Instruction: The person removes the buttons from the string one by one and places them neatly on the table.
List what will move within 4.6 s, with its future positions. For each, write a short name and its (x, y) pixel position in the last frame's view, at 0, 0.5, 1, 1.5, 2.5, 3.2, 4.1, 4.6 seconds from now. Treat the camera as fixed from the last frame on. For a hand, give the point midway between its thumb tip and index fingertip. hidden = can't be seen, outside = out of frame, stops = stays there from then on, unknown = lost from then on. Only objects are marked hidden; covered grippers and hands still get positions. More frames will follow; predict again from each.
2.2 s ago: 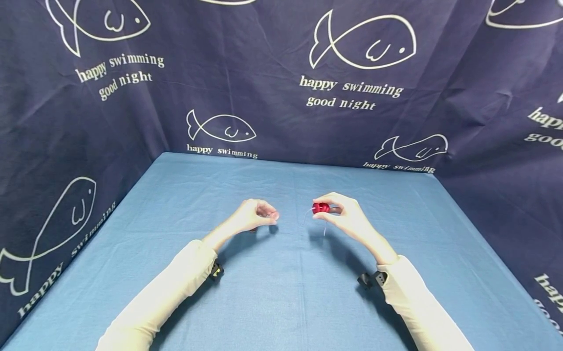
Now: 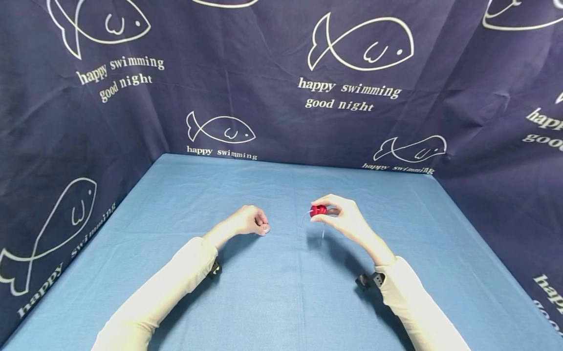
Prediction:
red button: (314, 210) (313, 209) (311, 208) (310, 208) (310, 209) (303, 208) (297, 209) (294, 209)
thin white string: (324, 221) (323, 221) (321, 219) (320, 219) (319, 219) (318, 216) (317, 212) (316, 210)
left hand: (271, 230) (273, 224) (297, 208) (309, 209) (314, 214) (310, 213) (305, 215) (302, 214)

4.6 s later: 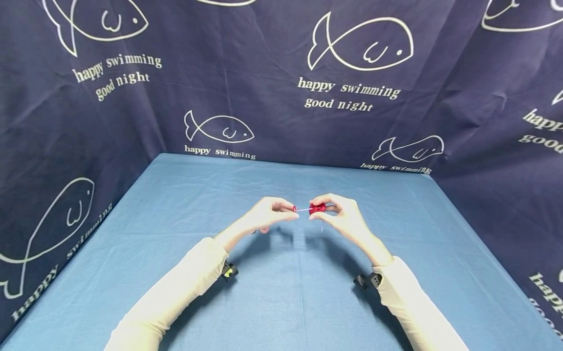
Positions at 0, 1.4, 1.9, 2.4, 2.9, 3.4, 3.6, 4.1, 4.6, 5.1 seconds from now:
red button: (294, 209) (291, 211) (288, 210) (287, 210) (285, 210) (286, 213) (285, 215) (283, 221) (280, 225) (278, 229)
red button: (313, 209) (317, 207) (320, 207) (320, 207) (323, 206) (325, 208) (327, 207) (329, 208) (327, 210) (327, 212)
red button: (322, 208) (327, 207) (329, 206) (331, 205) (333, 205) (335, 207) (337, 207) stops
thin white string: (316, 210) (316, 208) (315, 207) (315, 207) (328, 211) (332, 213) (333, 214) stops
left hand: (302, 214) (299, 215) (295, 215) (294, 214) (292, 214) (292, 217) (292, 219) (289, 225) (286, 229) (283, 233)
right hand: (316, 212) (321, 210) (323, 210) (324, 210) (326, 209) (330, 211) (331, 211) stops

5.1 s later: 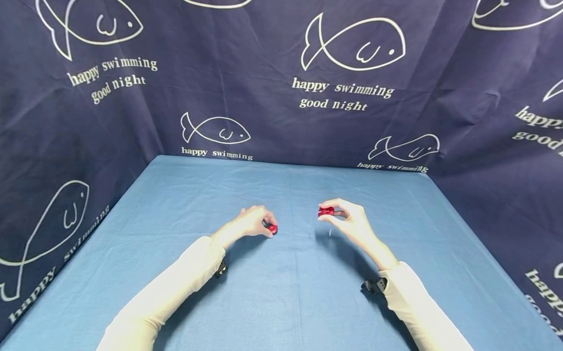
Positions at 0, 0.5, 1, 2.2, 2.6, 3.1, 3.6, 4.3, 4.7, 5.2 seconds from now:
red button: (322, 212) (321, 212) (321, 213) (319, 215) (317, 214) (313, 215) stops
left hand: (279, 233) (279, 232) (290, 225) (323, 218) (323, 218) (321, 217) stops

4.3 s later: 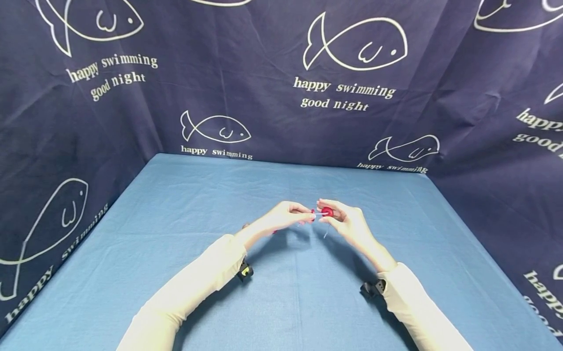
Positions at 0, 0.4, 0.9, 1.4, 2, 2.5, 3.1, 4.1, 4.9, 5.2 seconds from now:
red button: (312, 214) (312, 215) (311, 215) (310, 215) (311, 214) (309, 214) (306, 214) (302, 213) stops
left hand: (319, 217) (318, 217) (318, 217) (317, 217) (318, 217) (316, 217) (313, 218) (309, 217) stops
right hand: (325, 213) (326, 216) (327, 211) (328, 213) (328, 212) (329, 215) (333, 215) (336, 213) stops

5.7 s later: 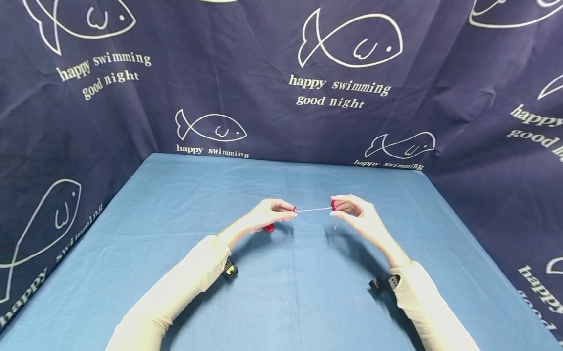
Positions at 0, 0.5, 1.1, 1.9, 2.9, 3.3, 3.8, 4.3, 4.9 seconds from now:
red button: (294, 210) (292, 210) (290, 211) (289, 213) (285, 224) (284, 226) stops
thin white string: (322, 209) (325, 211) (333, 211) (331, 211) (330, 215) stops
left hand: (301, 213) (298, 214) (297, 213) (295, 217) (291, 228) stops

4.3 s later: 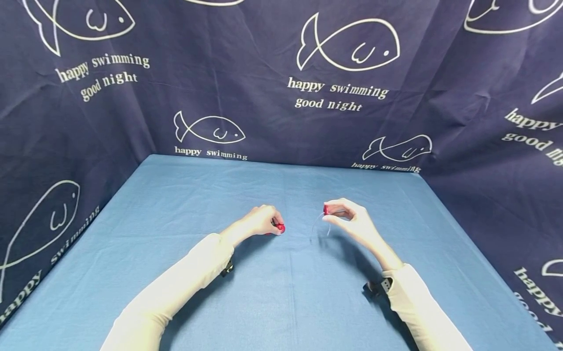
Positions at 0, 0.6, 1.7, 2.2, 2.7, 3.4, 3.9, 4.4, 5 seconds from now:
red button: (325, 210) (325, 209) (325, 209) (323, 210) (321, 212) (318, 211) (316, 210) (313, 210) (311, 211)
thin white string: (326, 219) (326, 219) (326, 218) (324, 220) (323, 222) (321, 222) (320, 217) (317, 216) (314, 214)
left hand: (287, 231) (289, 228) (302, 214) (313, 212) (321, 212) (324, 216) (324, 214) (321, 215) (318, 215)

